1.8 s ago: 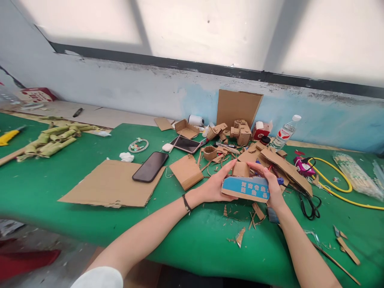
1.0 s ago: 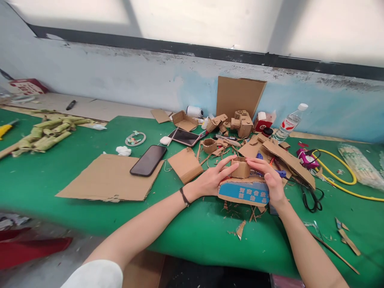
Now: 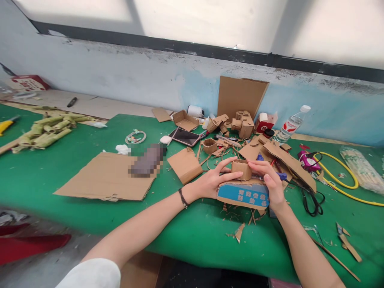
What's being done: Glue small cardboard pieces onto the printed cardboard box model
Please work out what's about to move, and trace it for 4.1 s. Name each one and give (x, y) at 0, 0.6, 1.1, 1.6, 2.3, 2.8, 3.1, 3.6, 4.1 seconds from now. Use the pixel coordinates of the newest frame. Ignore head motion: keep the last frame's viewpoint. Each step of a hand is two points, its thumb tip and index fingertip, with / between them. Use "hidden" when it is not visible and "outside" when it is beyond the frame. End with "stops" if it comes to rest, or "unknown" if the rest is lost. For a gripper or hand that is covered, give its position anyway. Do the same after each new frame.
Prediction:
blue printed cardboard box model: (243, 192) (243, 192) (243, 191) (244, 191) (243, 191) (244, 191) (247, 191) (253, 191) (249, 198)
small brown cardboard ring: (241, 170) (241, 171) (240, 171) (241, 171) (241, 171) (241, 171) (243, 170) (242, 171) (241, 178)
left hand: (232, 193)/(242, 174) (231, 194)/(239, 174) (231, 191)/(234, 162) (232, 190)/(235, 161) (233, 192)/(239, 165) (233, 191)/(239, 166) (235, 195)/(241, 164) (242, 214)/(240, 163) (234, 178)/(239, 172)
right hand: (264, 174)/(249, 166) (263, 175)/(248, 166) (261, 175)/(248, 166) (260, 175)/(248, 165) (261, 174)/(248, 166) (260, 174)/(249, 166) (267, 177)/(249, 164) (256, 169)/(247, 164) (255, 176)/(246, 169)

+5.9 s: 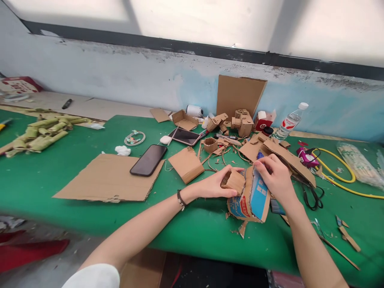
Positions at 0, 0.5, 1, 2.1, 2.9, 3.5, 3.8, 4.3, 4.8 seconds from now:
blue printed cardboard box model: (249, 196) (248, 194) (248, 195) (232, 188) (238, 191) (240, 190) (241, 190) stops
blue hot glue gun: (261, 158) (261, 158) (261, 158) (261, 158) (275, 157) (278, 159) (278, 163) (263, 165) (258, 163)
left hand: (240, 197)/(243, 174) (237, 202)/(240, 174) (241, 199)/(239, 173) (238, 193)/(238, 174) (248, 204)/(247, 171) (247, 190)/(238, 174) (243, 187)/(245, 168) (242, 186)/(245, 166) (242, 186)/(245, 152)
right hand: (254, 161)/(254, 168) (252, 159)/(252, 166) (261, 157)/(261, 170) (251, 159)/(250, 167) (272, 165)/(272, 156) (274, 165)/(268, 170) (273, 166)/(269, 176) (260, 171)/(260, 181) (250, 165)/(254, 177)

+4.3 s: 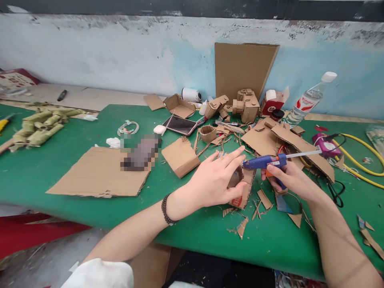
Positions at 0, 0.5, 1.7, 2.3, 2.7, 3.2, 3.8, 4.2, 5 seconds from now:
blue hot glue gun: (267, 164) (260, 160) (258, 154) (265, 158) (268, 160) (273, 164) (265, 166) (259, 165) (265, 168)
left hand: (242, 183)/(246, 159) (241, 183)/(245, 142) (241, 183)/(245, 143) (242, 183)/(244, 144) (242, 183)/(246, 155) stops
right hand: (264, 165)/(265, 176) (252, 158)/(258, 171) (247, 154)/(265, 170) (253, 156)/(273, 170) (259, 158)/(278, 172) (263, 162)/(282, 174) (262, 165)/(267, 179) (259, 163)/(268, 178) (265, 166)/(280, 182)

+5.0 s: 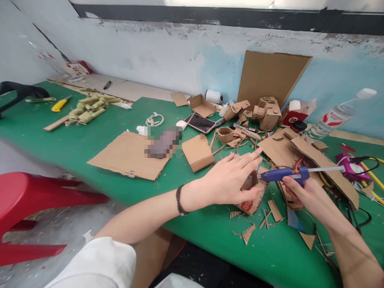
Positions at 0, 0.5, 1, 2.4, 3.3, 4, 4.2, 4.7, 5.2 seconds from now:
blue hot glue gun: (286, 176) (286, 177) (285, 175) (272, 161) (270, 156) (276, 164) (280, 166) (287, 176) (296, 186)
left hand: (259, 189)/(261, 161) (260, 189)/(264, 161) (259, 189)/(263, 161) (257, 189)/(265, 154) (258, 189)/(265, 148) (257, 188)/(264, 147) (257, 188)/(263, 148) (257, 188)/(265, 147) (259, 185)/(262, 154)
right hand: (281, 176)/(294, 196) (280, 177)/(295, 197) (280, 174)/(292, 193) (268, 159)/(276, 179) (262, 156)/(279, 169) (270, 161)/(289, 177) (275, 163)/(293, 180) (281, 174)/(298, 193) unknown

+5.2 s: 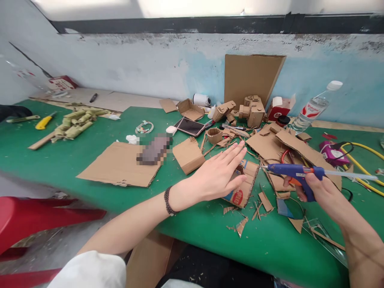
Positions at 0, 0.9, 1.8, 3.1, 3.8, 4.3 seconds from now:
blue printed cardboard box model: (241, 186) (236, 193) stops
blue hot glue gun: (280, 176) (297, 192) stops
left hand: (246, 178)/(247, 150) (243, 174)/(248, 153) (243, 172)/(248, 151) (232, 193)/(235, 165) (230, 190)/(233, 165) (231, 190)/(235, 165)

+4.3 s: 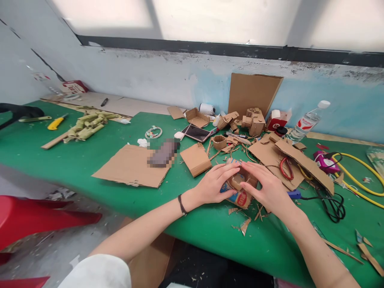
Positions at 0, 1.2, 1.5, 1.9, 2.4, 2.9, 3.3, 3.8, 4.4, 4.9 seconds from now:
left hand: (236, 191)/(241, 169) (236, 190)/(241, 169) (236, 191)/(241, 170) (236, 191)/(241, 169) (238, 195)/(241, 169) (238, 195)/(241, 170) (238, 195)/(240, 168) (238, 202)/(240, 168) stops
right hand: (241, 182)/(239, 165) (240, 183)/(240, 165) (239, 183)/(240, 166) (239, 183)/(240, 166) (250, 178)/(247, 164) (239, 182)/(240, 167) (242, 181)/(239, 165) (271, 168)/(267, 166) (251, 181)/(247, 170) (243, 184)/(240, 169)

